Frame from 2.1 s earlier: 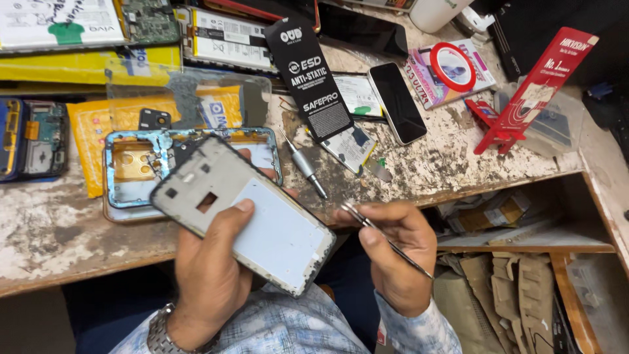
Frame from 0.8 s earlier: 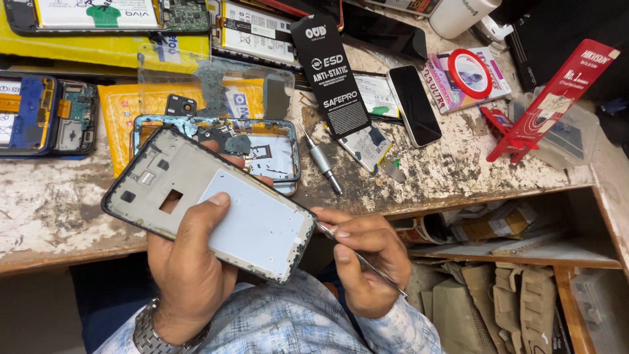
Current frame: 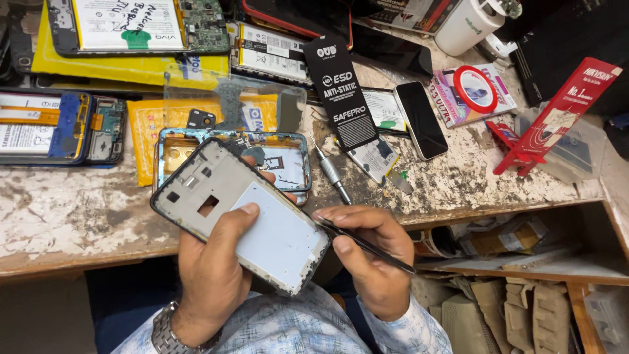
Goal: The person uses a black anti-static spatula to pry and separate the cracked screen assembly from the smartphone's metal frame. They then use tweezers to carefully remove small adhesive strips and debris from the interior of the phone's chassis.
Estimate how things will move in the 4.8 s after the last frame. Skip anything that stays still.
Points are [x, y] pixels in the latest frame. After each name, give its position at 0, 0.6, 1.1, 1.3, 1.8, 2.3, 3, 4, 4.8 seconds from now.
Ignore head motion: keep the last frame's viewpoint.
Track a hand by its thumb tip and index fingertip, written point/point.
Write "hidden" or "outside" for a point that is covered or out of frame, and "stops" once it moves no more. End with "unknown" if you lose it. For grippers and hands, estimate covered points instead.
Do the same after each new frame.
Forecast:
gray phone frame with pale blue panel: [242, 215] [246, 217] [263, 231] [265, 233] [267, 235] [262, 237] [263, 236] [269, 239] [270, 241]
black metal tweezers: [366, 246] [356, 238] [347, 223] [347, 220] [345, 217] [335, 215] [339, 215] [321, 203] [370, 171]
left hand: [248, 213]/[250, 165] [253, 213]/[258, 168] [271, 224]/[275, 178] [272, 227]/[274, 170] [273, 226]/[283, 191] [272, 229]/[276, 174] [272, 230]/[283, 197] [276, 235]/[282, 204] [275, 234]/[292, 212]
right hand: [340, 239]/[343, 225] [330, 233]/[334, 218] [322, 217]/[325, 204] [322, 214]/[325, 200] [320, 211]/[324, 197] [310, 210]/[316, 201] [316, 205]/[322, 198] [288, 182]/[296, 177] [336, 141]/[339, 141]

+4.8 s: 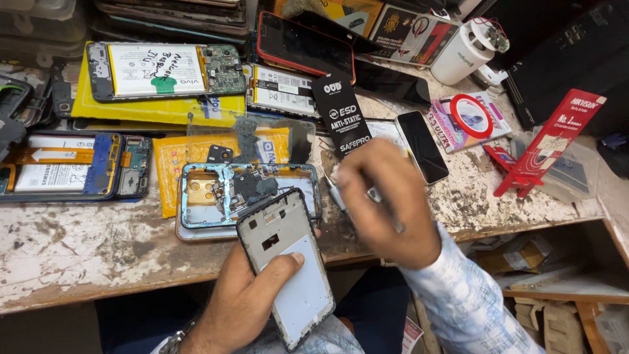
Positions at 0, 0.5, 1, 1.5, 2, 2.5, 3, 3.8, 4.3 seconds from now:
black metal tweezers: [377, 200] [371, 229] [350, 220] [335, 213] [338, 208] [339, 206] stops
left hand: [291, 261]/[305, 239] [238, 210]/[292, 180] [238, 202]/[309, 211] [251, 202]/[312, 239] [247, 203]/[310, 239] [249, 202]/[312, 236] [243, 199]/[311, 219] stops
right hand: [345, 173]/[348, 173] [350, 221]/[346, 201] [326, 216]/[334, 206] [307, 211]/[313, 203] [313, 204]/[320, 198] [315, 201]/[321, 197] [325, 204]/[333, 199] stops

